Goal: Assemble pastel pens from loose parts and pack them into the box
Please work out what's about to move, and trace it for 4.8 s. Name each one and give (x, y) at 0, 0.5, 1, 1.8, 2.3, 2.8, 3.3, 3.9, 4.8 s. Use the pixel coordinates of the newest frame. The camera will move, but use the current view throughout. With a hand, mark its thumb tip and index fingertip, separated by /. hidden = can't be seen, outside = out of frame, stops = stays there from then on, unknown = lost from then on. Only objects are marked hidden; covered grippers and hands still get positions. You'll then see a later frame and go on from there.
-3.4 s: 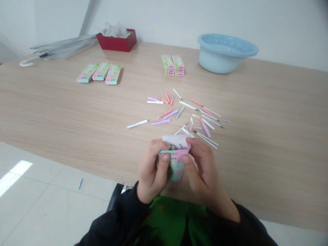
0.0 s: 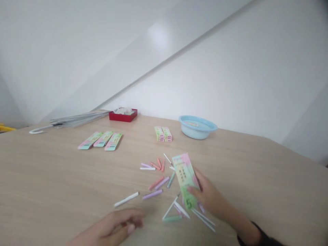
pink and green pen box: (187, 180) (179, 136) (175, 137) stops
pink and green pen box: (113, 141) (113, 141) (113, 141) (120, 142) (140, 166) (152, 201) (102, 175) (102, 180) (103, 181)
purple pen barrel: (152, 195) (152, 195) (152, 195) (152, 195) (152, 195) (152, 195) (152, 195) (152, 195) (160, 186)
right hand: (188, 188)/(184, 167) (175, 132)/(175, 132) (169, 133)/(170, 133) (170, 151)/(166, 152) (136, 184)/(143, 148) (144, 245)/(136, 200) (222, 187)/(219, 185) (213, 185)/(212, 189) (214, 188)/(215, 190)

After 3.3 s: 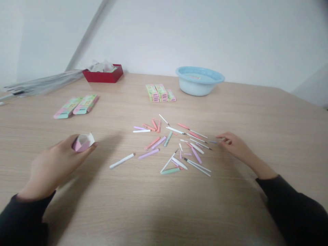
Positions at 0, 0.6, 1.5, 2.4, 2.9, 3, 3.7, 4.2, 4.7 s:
purple pen barrel: (149, 153) (149, 153) (152, 149) (167, 159) (165, 160) (165, 161) (168, 165) (167, 165) (140, 153)
left hand: (95, 142)/(82, 146) (101, 134)/(98, 126) (155, 143)/(159, 149) (169, 159)/(170, 172) (168, 160)/(167, 172) (169, 162)/(169, 172) (172, 169)/(176, 172) (171, 168)/(177, 172) (144, 156)/(155, 157)
right hand: (220, 141)/(216, 140) (210, 140)/(209, 143) (210, 142)/(211, 144) (195, 153)/(194, 150) (191, 150)/(188, 153) (191, 147)/(188, 150) (183, 160)/(178, 169) (173, 160)/(168, 163) (194, 166)/(188, 163)

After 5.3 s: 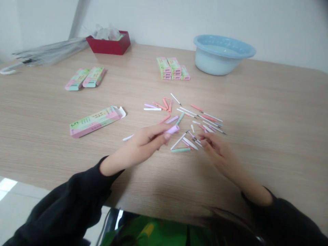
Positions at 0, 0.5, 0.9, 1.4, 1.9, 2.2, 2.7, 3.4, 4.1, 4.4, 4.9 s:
purple pen barrel: (172, 131) (178, 150) (174, 138) (159, 127) (163, 133) (163, 133) (167, 136) (168, 136) (174, 144) (174, 142) (168, 135)
left hand: (172, 136)/(179, 139) (181, 151)/(177, 155) (188, 149)/(181, 149) (174, 133)/(168, 141) (176, 137)/(173, 150) (175, 138)/(174, 149) (178, 141)/(177, 152) (181, 139)/(178, 152) (179, 138)/(182, 151) (178, 136)/(181, 149) (172, 129)/(178, 139)
right hand: (201, 142)/(195, 138) (188, 154)/(181, 154) (196, 145)/(194, 147) (201, 127)/(198, 128) (193, 133)/(193, 134) (191, 131)/(190, 135) (185, 140)/(184, 145) (183, 138)/(180, 143) (191, 128)/(188, 132) (182, 136)/(172, 137) (190, 137)/(180, 129)

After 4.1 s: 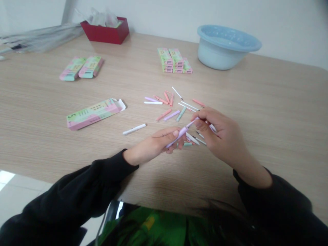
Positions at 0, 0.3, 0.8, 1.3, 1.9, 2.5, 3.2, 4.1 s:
purple pen barrel: (177, 137) (177, 135) (172, 128) (174, 139) (167, 136) (170, 132) stops
left hand: (182, 131)/(185, 144) (181, 129)/(184, 143) (175, 122)/(182, 133) (182, 140)/(176, 142) (170, 138)/(169, 139) (181, 138)/(174, 147) (178, 136)/(171, 145) (179, 137)/(174, 148)
right hand: (196, 121)/(192, 126) (186, 129)/(175, 130) (194, 130)/(184, 122) (183, 139)/(174, 136) (182, 143)/(179, 146) (189, 140)/(183, 140) (192, 134)/(189, 135) (187, 137)/(185, 140)

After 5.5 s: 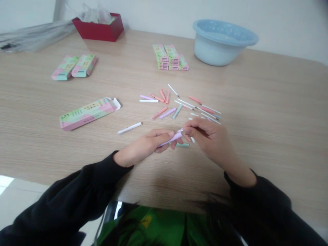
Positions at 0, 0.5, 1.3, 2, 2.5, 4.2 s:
purple pen barrel: (172, 139) (171, 140) (167, 138) (151, 123) (157, 127) (143, 123)
left hand: (176, 132)/(179, 148) (178, 133)/(178, 149) (177, 139)/(172, 139) (163, 134)/(159, 140) (167, 130)/(161, 142) (156, 124)/(149, 136)
right hand: (185, 129)/(185, 135) (181, 131)/(181, 139) (179, 137)/(171, 128) (181, 142)/(175, 144) (204, 119)/(201, 122) unknown

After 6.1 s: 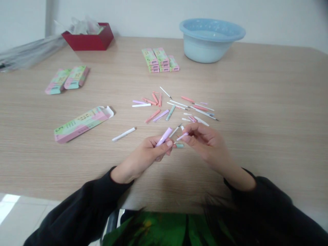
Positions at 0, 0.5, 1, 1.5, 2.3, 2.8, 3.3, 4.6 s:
purple pen barrel: (164, 137) (164, 136) (164, 137) (160, 135) (158, 130) stops
mint green pen barrel: (178, 146) (178, 146) (178, 146) (178, 146) (178, 146) (177, 144) (176, 138) (146, 124)
thin lilac pen insert: (182, 137) (181, 138) (182, 139) (185, 137) (198, 128) hidden hidden hidden
left hand: (174, 141)/(171, 151) (173, 141)/(169, 152) (172, 141)/(169, 154) (169, 140)/(165, 151) (157, 133)/(155, 128) (174, 148)/(173, 144) (171, 141)/(171, 142) (148, 124)/(151, 133)
right hand: (183, 137)/(184, 138) (185, 139)/(184, 141) (185, 141)/(184, 143) (188, 137)/(185, 139) (201, 129)/(196, 129) (198, 131)/(196, 131) (196, 140)/(196, 144) (174, 110)/(171, 115)

